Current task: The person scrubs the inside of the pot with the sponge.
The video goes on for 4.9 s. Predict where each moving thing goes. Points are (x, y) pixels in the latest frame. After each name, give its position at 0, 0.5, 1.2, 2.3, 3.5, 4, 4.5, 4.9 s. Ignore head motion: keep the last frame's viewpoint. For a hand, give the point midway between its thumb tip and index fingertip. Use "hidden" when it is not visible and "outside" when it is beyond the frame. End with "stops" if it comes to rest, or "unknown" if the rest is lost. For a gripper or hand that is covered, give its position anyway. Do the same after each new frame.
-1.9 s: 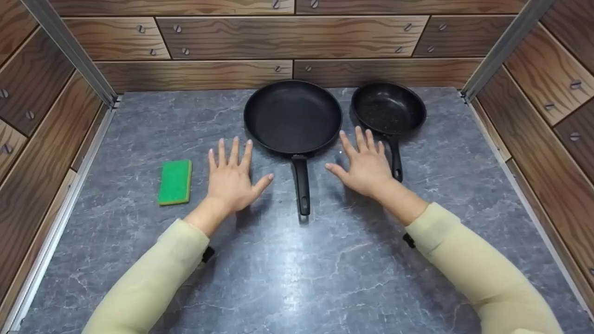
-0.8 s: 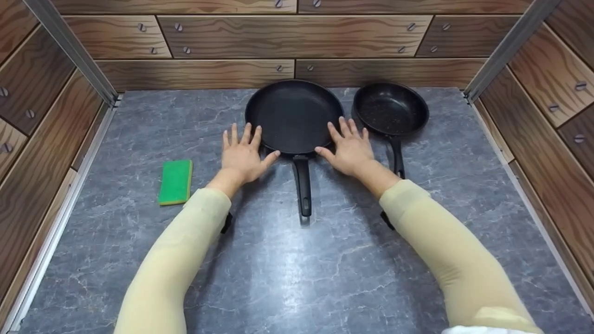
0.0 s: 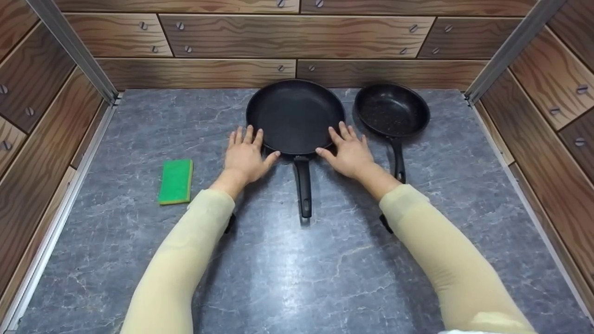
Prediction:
large black frying pan: (295, 118) (296, 122) (298, 130) (300, 143) (300, 154) stops
left hand: (280, 146) (280, 150) (281, 158) (282, 173) (282, 186) (281, 190) (266, 183) (221, 174)

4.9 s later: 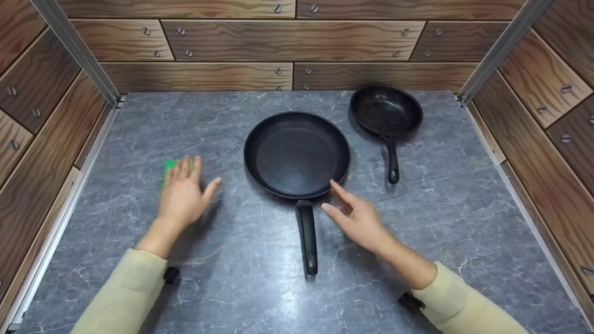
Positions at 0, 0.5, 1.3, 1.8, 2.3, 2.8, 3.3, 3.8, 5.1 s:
green and yellow sponge: (175, 179) (178, 179) (179, 177) (207, 159) (252, 156) (276, 171) (282, 181) (289, 185) (319, 184)
left hand: (220, 172) (198, 177) (196, 180) (221, 167) (262, 166) (286, 181) (293, 190) (299, 193) (327, 191)
right hand: (335, 197) (326, 210) (317, 214) stops

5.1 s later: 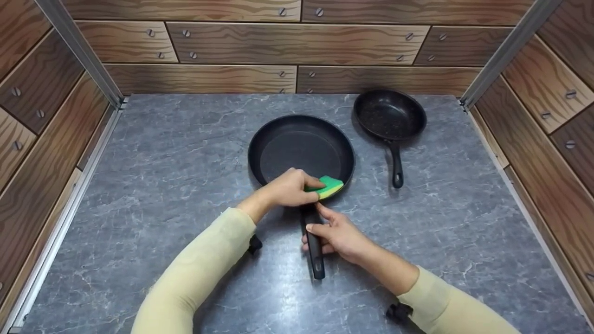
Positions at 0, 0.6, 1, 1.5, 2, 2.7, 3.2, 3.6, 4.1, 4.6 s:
green and yellow sponge: (323, 187) (334, 181) (339, 174) (340, 170) (341, 162) (338, 153) (334, 147) (326, 142) (317, 136) (310, 132)
left hand: (331, 194) (342, 185) (348, 179) (350, 174) (350, 166) (346, 157) (344, 159) (337, 155) (330, 151) (323, 147)

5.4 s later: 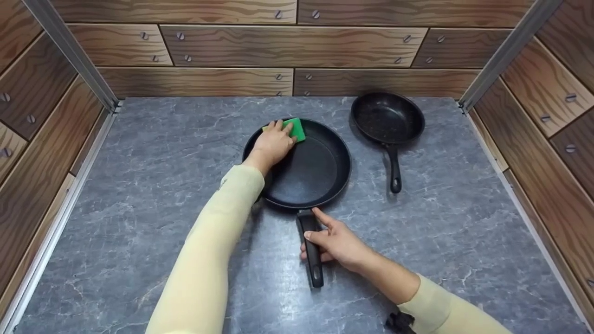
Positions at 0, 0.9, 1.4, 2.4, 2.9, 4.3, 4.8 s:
green and yellow sponge: (288, 131) (270, 135) (268, 137) (259, 144) (254, 152) (254, 171) (258, 178)
left hand: (301, 147) (283, 150) (282, 152) (271, 162) (265, 169) (265, 186) (267, 192)

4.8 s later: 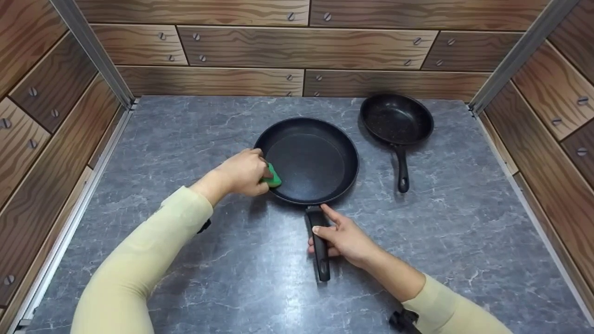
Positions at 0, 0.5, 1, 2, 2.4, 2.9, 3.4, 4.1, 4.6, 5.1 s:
green and yellow sponge: (267, 174) (271, 180) (278, 186) (297, 194) (309, 195) (322, 192) (331, 185) (334, 171) (332, 161) (329, 154)
left hand: (276, 188) (281, 192) (291, 197) (307, 200) (317, 201) (330, 198) (338, 192) (342, 183) (342, 174) (338, 167)

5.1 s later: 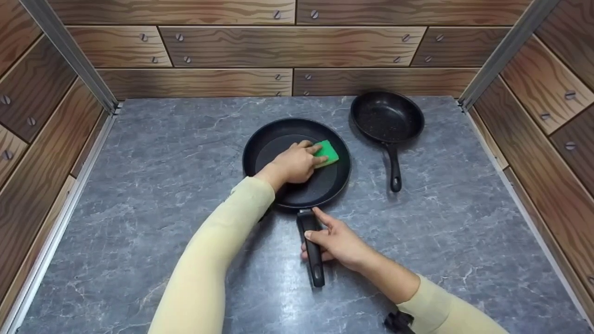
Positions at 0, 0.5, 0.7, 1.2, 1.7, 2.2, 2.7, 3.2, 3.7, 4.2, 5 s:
green and yellow sponge: (320, 155) (309, 146) (303, 144) (293, 143) (282, 144) (276, 147) (276, 152) (277, 159) (279, 166) (282, 173) hidden
left hand: (330, 167) (320, 158) (316, 157) (306, 155) (295, 157) (290, 161) (287, 164) (287, 172) (287, 178) (291, 187) unknown

